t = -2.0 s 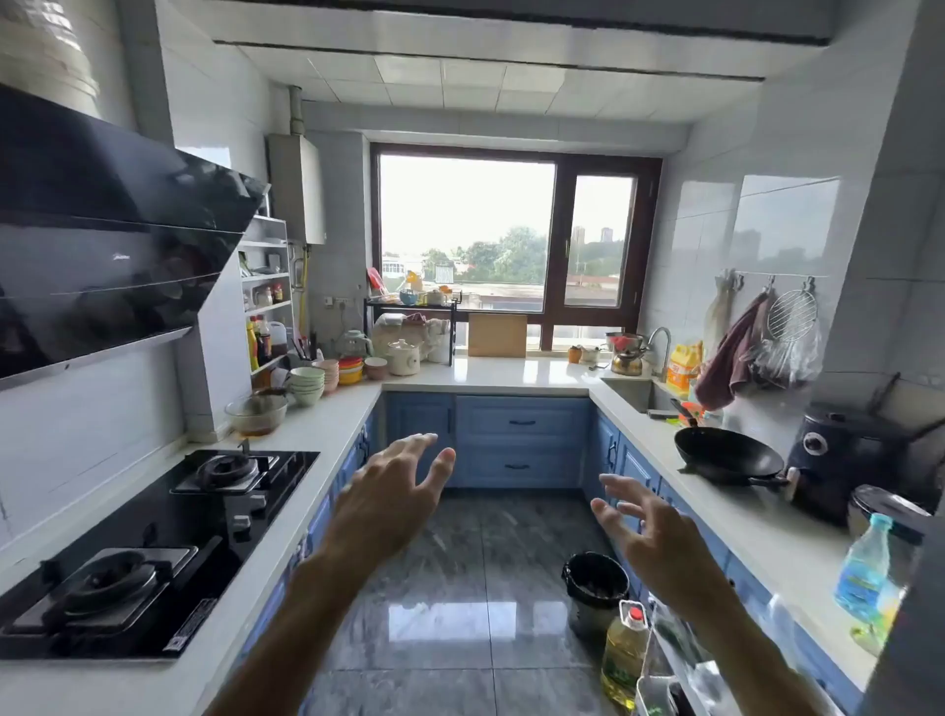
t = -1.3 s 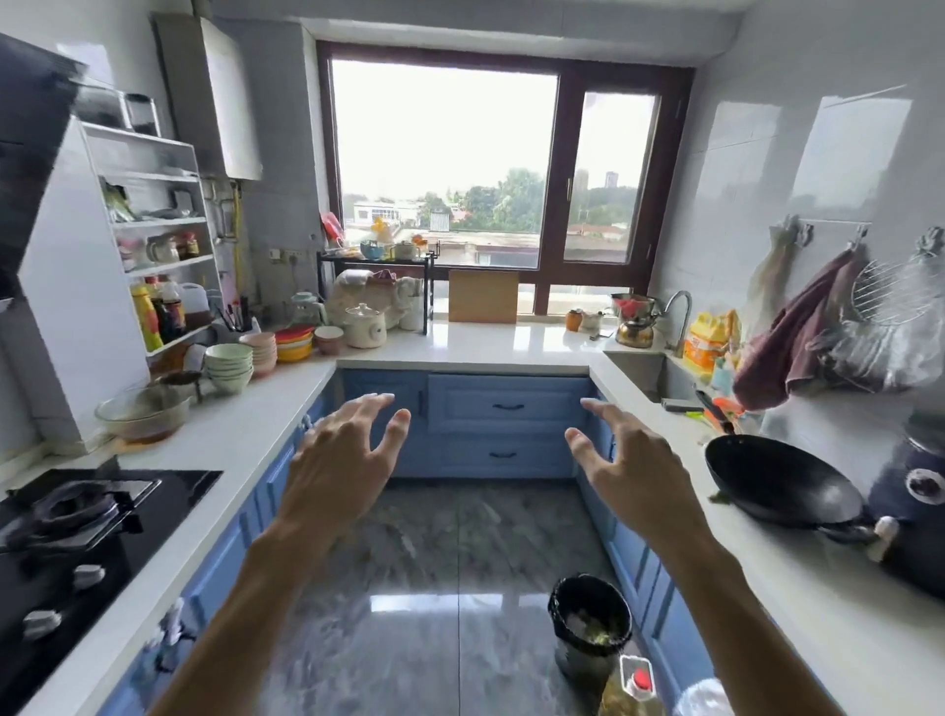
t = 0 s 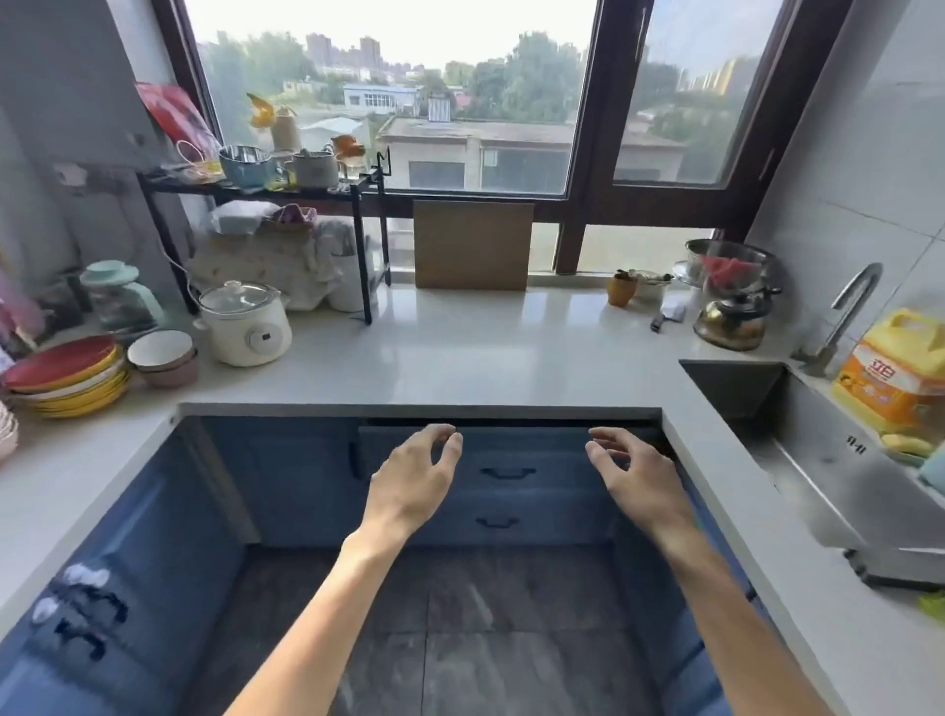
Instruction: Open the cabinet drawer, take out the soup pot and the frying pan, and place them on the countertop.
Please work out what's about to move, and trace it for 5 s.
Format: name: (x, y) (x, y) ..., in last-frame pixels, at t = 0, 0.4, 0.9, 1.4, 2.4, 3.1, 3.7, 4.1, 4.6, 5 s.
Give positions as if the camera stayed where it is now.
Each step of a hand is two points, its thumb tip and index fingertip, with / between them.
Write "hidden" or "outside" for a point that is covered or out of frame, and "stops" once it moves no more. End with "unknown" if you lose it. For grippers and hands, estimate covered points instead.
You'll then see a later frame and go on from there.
blue drawer with wire rack: (506, 465) (506, 465) (506, 465) (507, 465) (514, 519) (518, 567) (507, 553) stops
left hand: (456, 433)/(458, 426) (482, 421)/(483, 433) (502, 461)/(500, 469) (495, 478)/(493, 490) (506, 541)/(503, 557) (507, 593)/(505, 613) (488, 575)/(494, 576) (427, 469)/(429, 460) (416, 465)/(416, 460) (409, 478)/(410, 472)
right hand: (587, 445)/(584, 436) (566, 436)/(560, 442) (529, 474)/(528, 489) (516, 478)/(518, 487) (529, 546)/(527, 557) (532, 597)/(534, 612) (550, 586)/(549, 594) (541, 497)/(534, 486) (522, 496)/(520, 489) (510, 511)/(512, 508)

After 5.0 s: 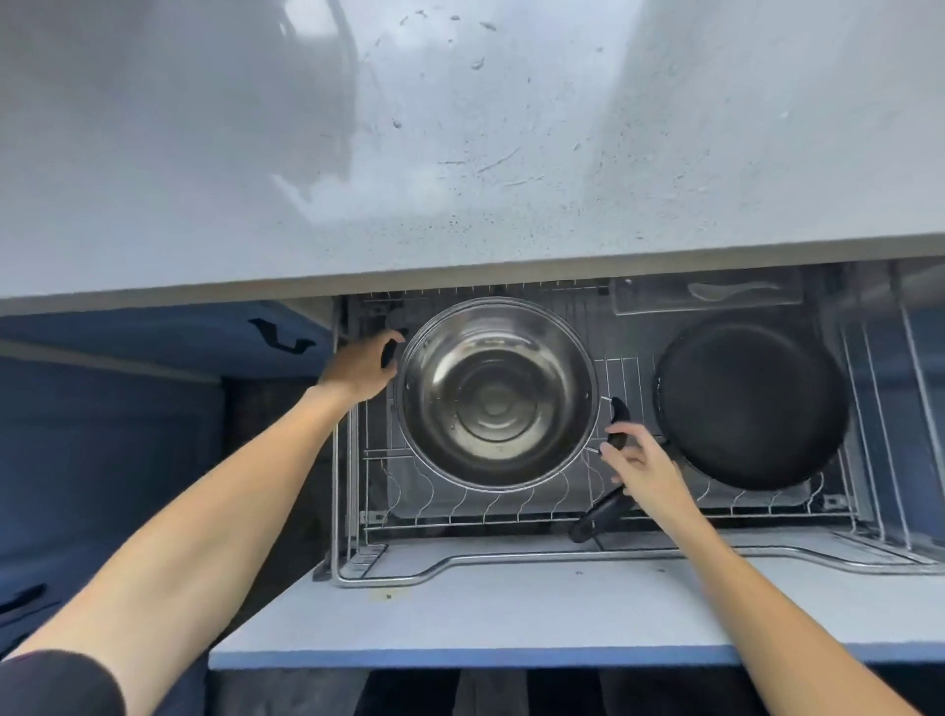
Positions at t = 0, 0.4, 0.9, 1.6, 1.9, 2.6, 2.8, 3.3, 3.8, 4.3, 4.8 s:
steel two-handled soup pot: (496, 394) (519, 406) (565, 502) (464, 89) (443, 80) (422, 61) stops
black frying pan: (752, 402) (752, 402) (752, 402) (752, 402) (752, 402) (752, 402) (752, 402) (736, 400) (736, 394) (810, 429) outside
left hand: (397, 356)/(400, 336) (411, 360)/(418, 355) (367, 435)/(371, 407) (245, 80)/(231, 42) (250, 66)/(236, 35) (509, 321)/(518, 292) (647, 390)/(660, 363) (658, 381)/(666, 366) (640, 377)/(674, 352) (658, 389)/(705, 351) (846, 126)/outside
right hand: (600, 443)/(603, 432) (627, 448)/(630, 429) (770, 554)/(777, 516) (720, 83)/(730, 42) (664, 78)/(670, 44) (845, 416)/(847, 397) (850, 478)/(856, 461) (809, 465)/(810, 455) (795, 474)/(795, 431) (911, 554)/(900, 491) outside

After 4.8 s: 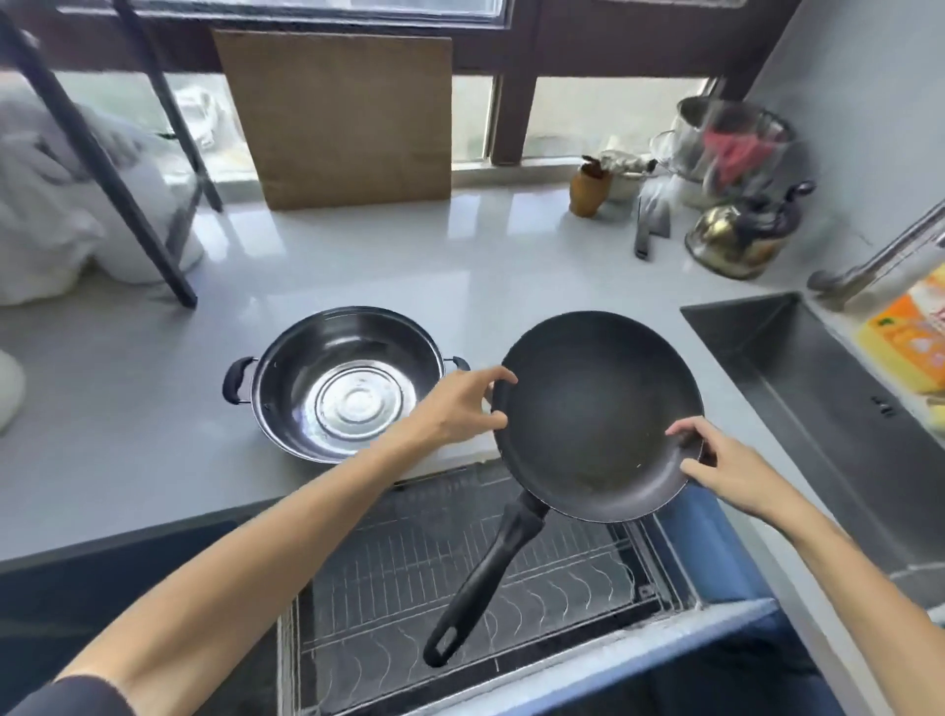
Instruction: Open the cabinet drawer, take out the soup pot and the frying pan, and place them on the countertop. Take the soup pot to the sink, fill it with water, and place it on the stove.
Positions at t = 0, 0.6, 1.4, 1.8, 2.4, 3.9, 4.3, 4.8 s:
blue drawer with wire rack: (502, 627) (502, 627) (502, 627) (502, 627) (502, 627) (495, 606) (470, 533) (463, 493)
black frying pan: (598, 416) (567, 344) (558, 347) (565, 349) stops
left hand: (500, 415)/(518, 380) (502, 344)/(508, 324) (495, 343)/(493, 326) (508, 426)/(510, 423) outside (489, 643)/(487, 635) (469, 556)/(469, 550) (457, 517)/(458, 509)
right hand: (689, 474)/(668, 442) (636, 363)/(620, 356) (621, 363)/(614, 353) (661, 455)/(654, 456) outside (523, 637)/(509, 625) (490, 553)/(489, 544) (477, 509)/(478, 502)

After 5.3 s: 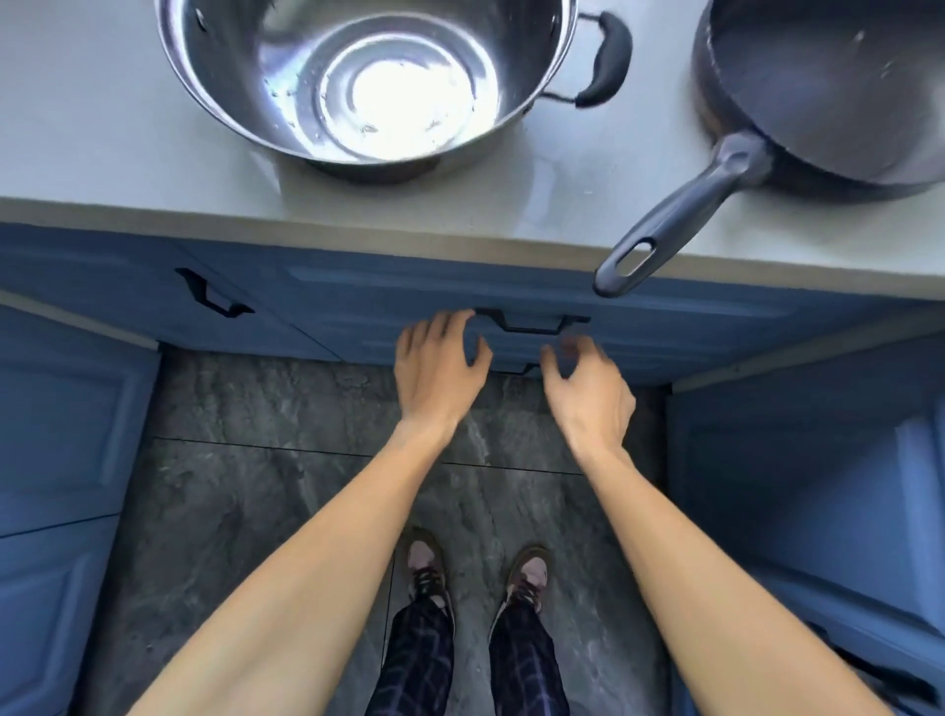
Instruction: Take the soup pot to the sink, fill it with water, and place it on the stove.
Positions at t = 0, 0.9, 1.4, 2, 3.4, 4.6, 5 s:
steel two-handled soup pot: (369, 74) (369, 74) (395, 116) (400, 59) outside outside outside
left hand: (478, 338)/(467, 315) (29, 29)/outside outside outside outside outside outside
right hand: (552, 346)/(568, 343) (652, 61)/(705, 11) (577, 89)/(581, 51) outside/(667, 12) outside outside outside

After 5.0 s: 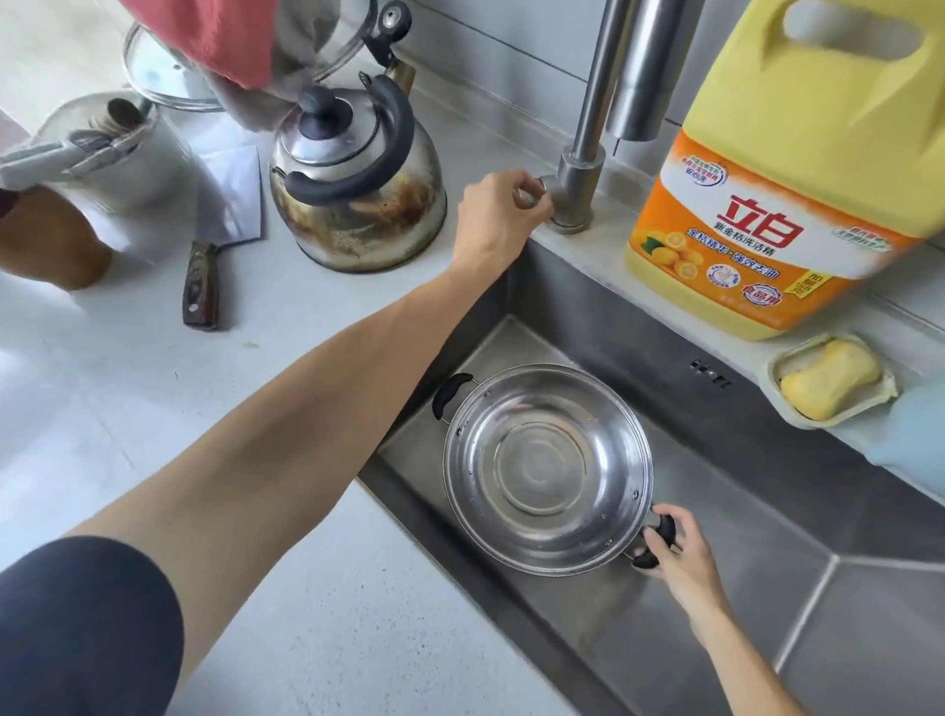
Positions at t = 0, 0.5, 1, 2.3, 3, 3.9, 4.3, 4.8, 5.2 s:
steel two-handled soup pot: (546, 469) (547, 470) (547, 471) (581, 436) (588, 421) (545, 379) (574, 451) (559, 485) (560, 481)
left hand: (547, 197)/(540, 202) (518, 204)/(497, 202) (456, 403)/(461, 392) (411, 395)/(422, 368) (395, 398)/(398, 373) (370, 389)/(359, 360) (415, 395)/(428, 364) (450, 413)/(466, 399) (515, 266)/(503, 236)
right hand: (649, 535)/(650, 513) (648, 533)/(649, 514) (650, 538)/(653, 518) (760, 518)/(762, 469) (770, 541)/(792, 502) (764, 439)/(768, 389) (758, 526)/(758, 467) (672, 561)/(671, 521) (676, 556)/(674, 522)

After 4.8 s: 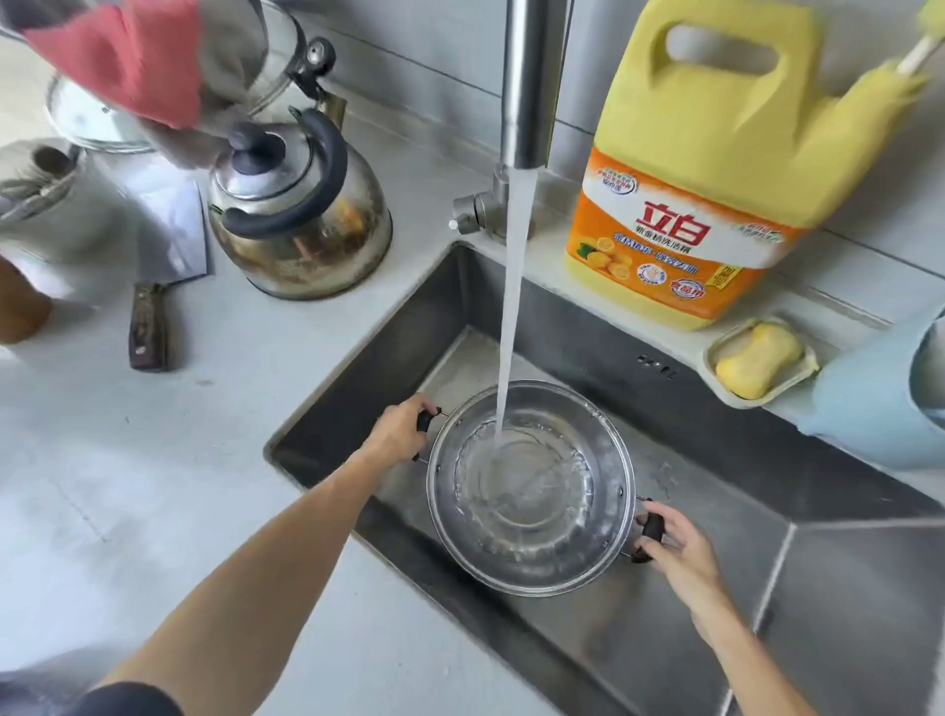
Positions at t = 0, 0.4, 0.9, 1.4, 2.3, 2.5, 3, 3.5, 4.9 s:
steel two-handled soup pot: (530, 487) (532, 483) (534, 484) (533, 480) (568, 445) (591, 435) (711, 327) outside hidden
left hand: (418, 428)/(432, 412) (461, 279)/(447, 251) (454, 216)/(460, 229) (457, 272)/(457, 270) (414, 416)/(435, 393) (411, 405)/(434, 381) (408, 308)/(431, 276) (361, 215)/(366, 191) unknown
right hand: (644, 549)/(640, 510) (647, 543)/(643, 510) (647, 545)/(643, 510) (646, 540)/(643, 507) (715, 540)/(720, 502) (761, 551)/(772, 511) outside outside unknown

